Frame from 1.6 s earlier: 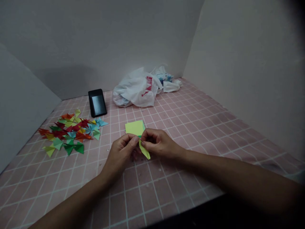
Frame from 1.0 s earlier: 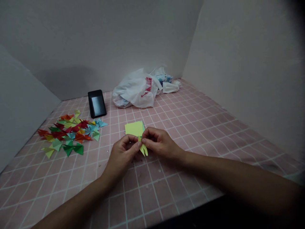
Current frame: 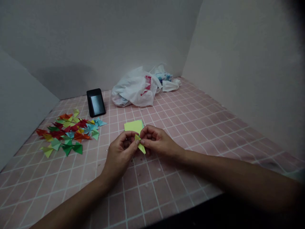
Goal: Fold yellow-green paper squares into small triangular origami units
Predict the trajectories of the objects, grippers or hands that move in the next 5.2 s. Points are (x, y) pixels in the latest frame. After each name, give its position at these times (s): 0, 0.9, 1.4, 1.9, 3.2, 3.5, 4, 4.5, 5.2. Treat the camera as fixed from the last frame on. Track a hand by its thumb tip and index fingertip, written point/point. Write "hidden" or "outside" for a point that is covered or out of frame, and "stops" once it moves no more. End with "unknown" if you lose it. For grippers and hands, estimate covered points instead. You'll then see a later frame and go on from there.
folded yellow-green origami paper: (141, 145) (132, 140) (136, 136) (141, 138) (141, 148) (142, 148) (138, 144) (135, 143) (136, 145)
left hand: (141, 140)/(138, 138) (127, 137)/(126, 140) (133, 138)/(128, 140) (144, 144)/(138, 149) (141, 139)/(139, 142) (141, 139)/(138, 139) (135, 135)/(133, 137) (135, 135)/(134, 136) (138, 137)/(133, 139)
right hand: (138, 141)/(142, 139) (136, 146)/(142, 152) (140, 138)/(145, 140) (144, 135)/(148, 137) (141, 142)/(144, 144) (141, 142)/(143, 144) (140, 139)/(142, 141) (138, 145)/(137, 138) (136, 149)/(138, 144)

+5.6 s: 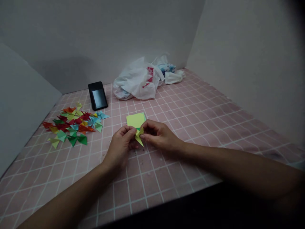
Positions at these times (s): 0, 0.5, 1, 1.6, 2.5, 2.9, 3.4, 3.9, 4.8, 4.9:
folded yellow-green origami paper: (139, 136) (141, 134) (143, 128) (142, 130) (141, 129) (140, 131) (142, 135) (140, 133) (142, 129) (142, 129)
left hand: (139, 130)/(136, 132) (141, 124)/(142, 131) (145, 131)/(140, 126) (145, 133)/(140, 131) (138, 128)/(139, 126) (141, 130)/(136, 127) (141, 130)/(143, 131) (147, 134)/(148, 136) (146, 131)/(145, 135) (146, 131)/(144, 136)
right hand: (141, 137)/(144, 136) (142, 131)/(146, 132) (143, 128)/(146, 129) (143, 134)/(146, 131) (147, 131)/(147, 132) (141, 132)/(145, 131) (142, 132)/(145, 135) (142, 131)/(144, 130) (144, 131)/(145, 129) (144, 127)/(145, 129)

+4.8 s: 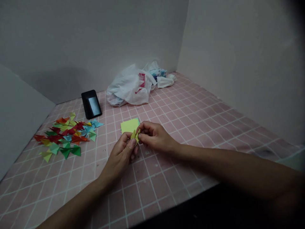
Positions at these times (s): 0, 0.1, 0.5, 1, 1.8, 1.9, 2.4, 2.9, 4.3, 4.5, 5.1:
folded yellow-green origami paper: (135, 136) (135, 136) (134, 138) (136, 135) (132, 134) (132, 135) (132, 137) (130, 138) (132, 139) (134, 144) (135, 138)
left hand: (139, 138)/(138, 142) (139, 138)/(137, 143) (138, 138)/(135, 146) (138, 138)/(136, 143) (132, 138)/(128, 133) (133, 138)/(132, 136) (132, 138)/(131, 141) (131, 141)/(132, 143) (132, 137)/(129, 138) (131, 136)/(130, 143) (134, 136)/(134, 144)
right hand: (137, 138)/(138, 136) (137, 134)/(138, 136) (135, 134)/(139, 138) (137, 128)/(143, 136) (135, 137)/(140, 138) (135, 137)/(140, 139) (131, 141)/(139, 143) (134, 139)/(136, 141) (133, 139)/(137, 141) (133, 140)/(139, 144) (134, 134)/(142, 138)

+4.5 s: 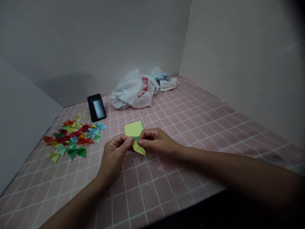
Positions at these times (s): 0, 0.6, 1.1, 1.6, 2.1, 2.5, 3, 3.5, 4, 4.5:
folded yellow-green origami paper: (138, 147) (139, 141) (138, 141) (138, 142) (141, 149) (138, 143) (137, 139) (135, 136) (136, 139) (135, 141)
left hand: (135, 139)/(134, 146) (138, 139)/(138, 146) (138, 138)/(139, 144) (138, 139)/(139, 145) (142, 143)/(141, 150) (140, 141)/(137, 149) (136, 138)/(135, 146) (132, 132)/(136, 141) (135, 139)/(137, 147) (135, 138)/(136, 137)
right hand: (137, 143)/(142, 147) (138, 136)/(145, 141) (138, 137)/(145, 142) (138, 139)/(145, 144) (138, 139)/(144, 143) (138, 134)/(141, 140) (140, 134)/(146, 143) (140, 135)/(145, 139) (136, 144)/(143, 147) (135, 147)/(142, 149)

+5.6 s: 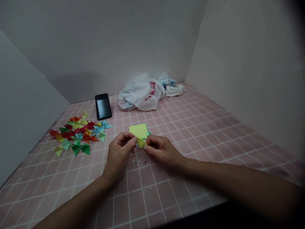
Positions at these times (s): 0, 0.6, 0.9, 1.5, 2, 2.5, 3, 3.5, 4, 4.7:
left hand: (138, 139)/(135, 139) (140, 136)/(141, 136) (142, 139)/(140, 148) (144, 141)/(140, 149) (141, 137)/(138, 147) (140, 135)/(137, 144) (143, 137)/(142, 145) (147, 143)/(141, 143) (146, 144)/(142, 144) (145, 145)/(142, 144)
right hand: (142, 147)/(149, 152) (142, 145)/(148, 149) (141, 149)/(147, 152) (141, 149)/(148, 152) (141, 148)/(148, 155) (141, 148)/(146, 154) (142, 145)/(145, 149) (145, 144)/(148, 148) (143, 144)/(148, 144) (147, 145)/(148, 143)

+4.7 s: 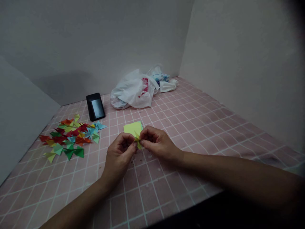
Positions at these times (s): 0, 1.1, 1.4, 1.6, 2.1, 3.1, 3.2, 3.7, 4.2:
right hand: (140, 144)/(142, 141) (141, 139)/(141, 136) (138, 141)/(141, 141) (138, 141)/(142, 141) (138, 142)/(142, 141) (138, 141)/(141, 144) (139, 140)/(141, 144) (137, 139)/(141, 141) (137, 137)/(141, 144)

